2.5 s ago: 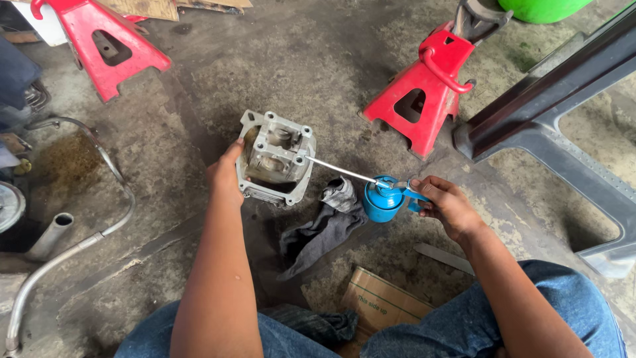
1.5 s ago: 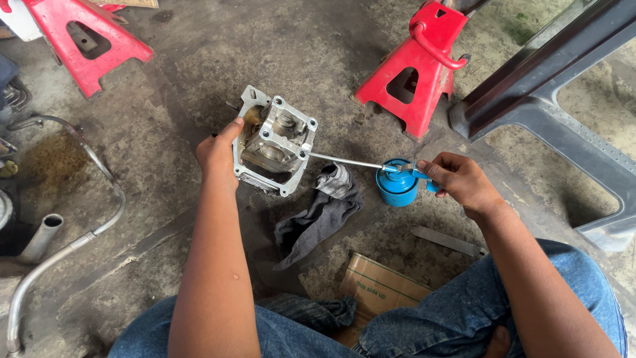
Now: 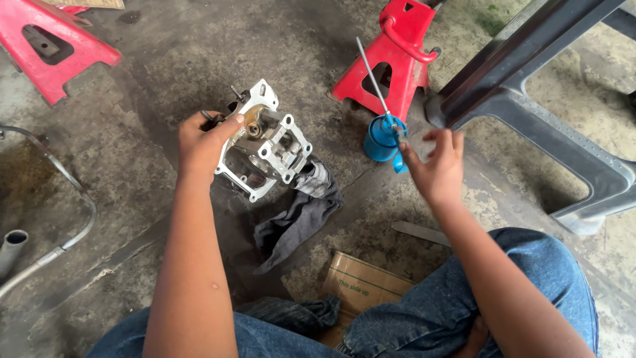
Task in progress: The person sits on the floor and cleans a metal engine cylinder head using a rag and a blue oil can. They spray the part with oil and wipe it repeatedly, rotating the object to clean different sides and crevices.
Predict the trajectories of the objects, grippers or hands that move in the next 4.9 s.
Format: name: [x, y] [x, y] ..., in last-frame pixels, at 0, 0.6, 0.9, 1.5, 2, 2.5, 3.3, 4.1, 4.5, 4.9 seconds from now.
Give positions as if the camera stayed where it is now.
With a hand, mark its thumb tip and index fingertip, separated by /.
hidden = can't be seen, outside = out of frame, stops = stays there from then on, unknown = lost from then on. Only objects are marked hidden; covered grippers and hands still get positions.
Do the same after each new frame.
metal engine cylinder head: [260, 145] [261, 144] [263, 141] [261, 143] [257, 141] [267, 143] [281, 147] [274, 141] stops
gray rag: [300, 214] [300, 214] [300, 214] [300, 214] [300, 214] [300, 214] [300, 214] [300, 214] [302, 213] [318, 214]
left hand: [239, 118]/[230, 124] [240, 116]/[230, 124] [241, 115]/[233, 118] [242, 117]/[230, 123] [241, 117]/[228, 121] [252, 123]/[234, 121] [260, 120]/[244, 120] [252, 118]/[241, 119] [250, 116]/[238, 118] [247, 114]/[237, 117]
right hand: [402, 147]/[428, 140] [283, 234]/[291, 229] [257, 212]/[270, 220] [296, 219]/[309, 219] [306, 122]/[295, 132] [275, 229]/[283, 231] [285, 227]/[288, 227] [324, 255]/[311, 230] [328, 233]/[315, 218] [342, 220]/[336, 210]

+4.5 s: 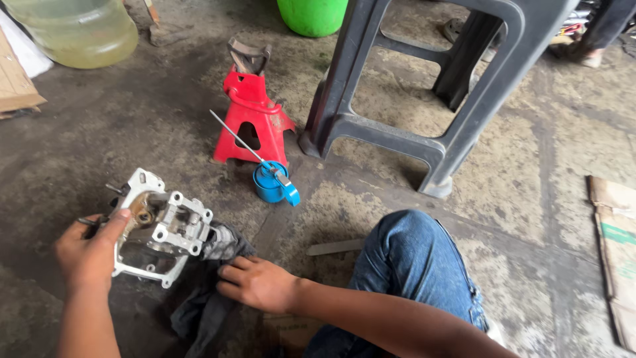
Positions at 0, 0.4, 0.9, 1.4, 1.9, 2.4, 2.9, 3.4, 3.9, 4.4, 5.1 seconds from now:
metal engine cylinder head: [159, 229] [159, 224] [158, 225] [150, 229] [142, 237] [140, 241] [138, 241] [150, 234] [160, 227] [175, 230] [179, 255]
gray rag: [211, 288] [230, 282] [228, 289] [236, 286] [232, 310] [225, 313] [227, 311] [227, 314] [220, 299] [230, 291] [240, 286]
left hand: [123, 215]/[111, 220] [120, 214]/[110, 219] [121, 212]/[110, 217] [118, 214]/[109, 218] [116, 216]/[110, 223] [121, 216]/[112, 227] [120, 216]/[110, 227] [124, 214]/[115, 222] [131, 214]/[119, 220] [160, 222]/[132, 211] [192, 249]/[125, 199]
right hand: [245, 296]/[226, 287] [256, 276]/[247, 269] [252, 280]/[241, 269] [256, 283]/[238, 265] [247, 296]/[233, 287] [252, 303]/[215, 301] [257, 316]/[226, 284] [247, 300]/[207, 284] [232, 295]/[231, 280] [237, 284]/[238, 266] [243, 273]/[227, 255]

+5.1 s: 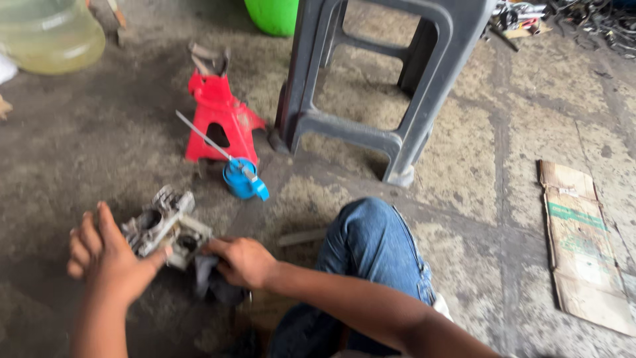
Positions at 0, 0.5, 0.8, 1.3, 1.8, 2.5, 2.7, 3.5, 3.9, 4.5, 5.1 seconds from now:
metal engine cylinder head: [166, 227] [166, 227] [166, 227] [166, 227] [166, 227] [166, 227] [166, 227] [157, 238] [155, 242] [143, 238] [154, 233]
gray rag: [217, 280] [242, 259] [248, 228] [238, 214] [221, 238] [244, 199] [276, 218] [290, 240] [277, 252] [258, 277] [257, 278]
left hand: [168, 247]/[98, 202] [94, 234]/[165, 169] [164, 211]/[193, 171] [225, 215]/[220, 205] [209, 224]/[199, 208] [249, 226]/[246, 214] [236, 237]/[220, 213] [159, 247]/[131, 208] [151, 245]/[125, 211] [154, 228]/[134, 219] [171, 229]/[141, 209]
right hand: [220, 268]/[203, 251] [245, 217]/[246, 231] [252, 206]/[260, 225] [247, 206]/[251, 202] [232, 214]/[227, 205] [245, 200]/[235, 190] [279, 175]/[273, 171] [238, 259]/[225, 245] [225, 258]/[204, 246] [220, 264]/[206, 246] [219, 269]/[226, 271]

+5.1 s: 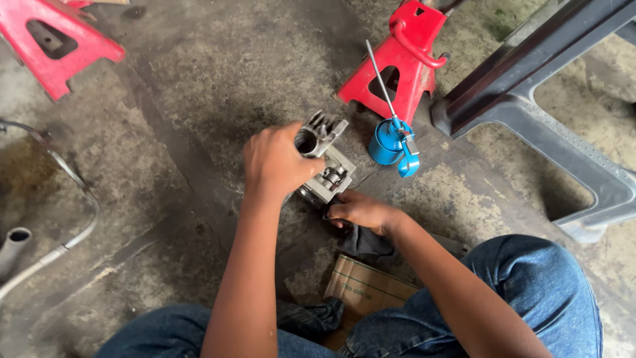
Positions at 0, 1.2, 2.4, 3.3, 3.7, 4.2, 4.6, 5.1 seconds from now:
metal engine cylinder head: [319, 159] [328, 155] [326, 155] [327, 155] [326, 156] [324, 156] [340, 159] [340, 159]
gray rag: [364, 241] [365, 233] [365, 228] [364, 243] [366, 242] [429, 238] [383, 240] [376, 235]
left hand: [320, 159]/[301, 128] [322, 156]/[302, 125] [324, 158]/[304, 123] [325, 157]/[306, 130] [326, 159]/[306, 130] [323, 158]/[302, 126] [355, 184]/[347, 168] [348, 190]/[337, 186]
right hand: [330, 213]/[335, 218] [334, 206]/[334, 213] [341, 198]/[336, 192] [341, 210]/[350, 205] [338, 215]/[343, 213] [463, 205]/[388, 191] [421, 213]/[375, 189] [384, 204]/[379, 198]

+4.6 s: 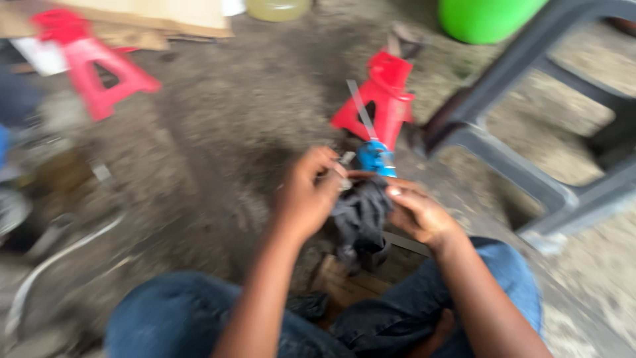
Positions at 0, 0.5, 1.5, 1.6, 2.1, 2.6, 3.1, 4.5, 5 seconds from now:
metal engine cylinder head: [341, 166] [341, 166] [341, 166] [341, 166] [341, 166] [341, 166] [341, 166] [341, 166] [318, 156]
gray rag: [363, 221] [366, 231] [370, 225] [373, 214] [375, 181] [356, 195] [347, 176] [395, 182] [346, 189]
left hand: [340, 176]/[336, 166] [341, 192]/[333, 190] [322, 174]/[319, 165] [335, 181]/[331, 164] [370, 188]/[363, 173] [351, 178]/[348, 181] [344, 173]/[350, 174] [337, 182]/[317, 142] [312, 162]/[300, 132]
right hand: [388, 195]/[358, 184] [371, 204]/[368, 201] [378, 206]/[356, 198] [379, 196]/[365, 173] [412, 161]/[388, 151] [391, 166]/[376, 185] [362, 190]/[365, 184] [389, 196]/[390, 188] [346, 206]/[344, 194]

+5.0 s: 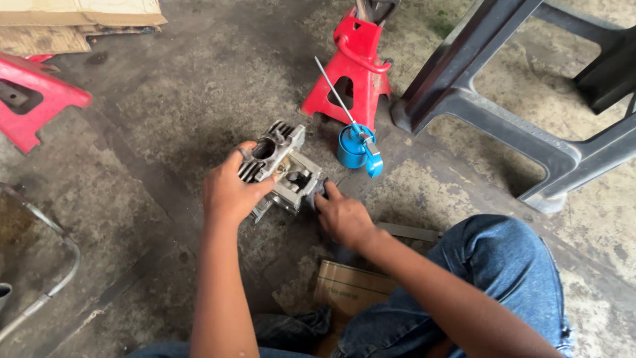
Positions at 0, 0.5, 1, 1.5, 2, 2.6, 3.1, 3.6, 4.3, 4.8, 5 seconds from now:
metal engine cylinder head: [280, 169] [266, 165] [266, 164] [269, 151] [267, 148] [271, 151] [275, 148] [275, 150] [269, 153] [272, 156] [273, 161]
gray rag: [320, 197] [329, 236] [333, 246] [332, 231] [333, 240] [331, 240] [310, 187] [325, 243] [327, 245] [321, 244] [319, 245]
left hand: [273, 179]/[253, 143] [275, 174]/[252, 143] [276, 171]/[252, 141] [274, 175]/[253, 140] [275, 175]/[257, 140] [281, 180]/[266, 144] [281, 178]/[265, 143] [282, 179]/[265, 146] [279, 179]/[263, 146] [278, 181]/[263, 147] [278, 188]/[262, 141]
right hand: [322, 217]/[319, 202] [320, 220]/[311, 215] [312, 217]/[319, 203] [309, 205]/[310, 201] [304, 212]/[299, 211] [306, 215]/[301, 211] [309, 217]/[315, 217] [311, 215]/[316, 217] [309, 219]/[313, 224] [305, 216]/[303, 212] [302, 220]/[305, 221]

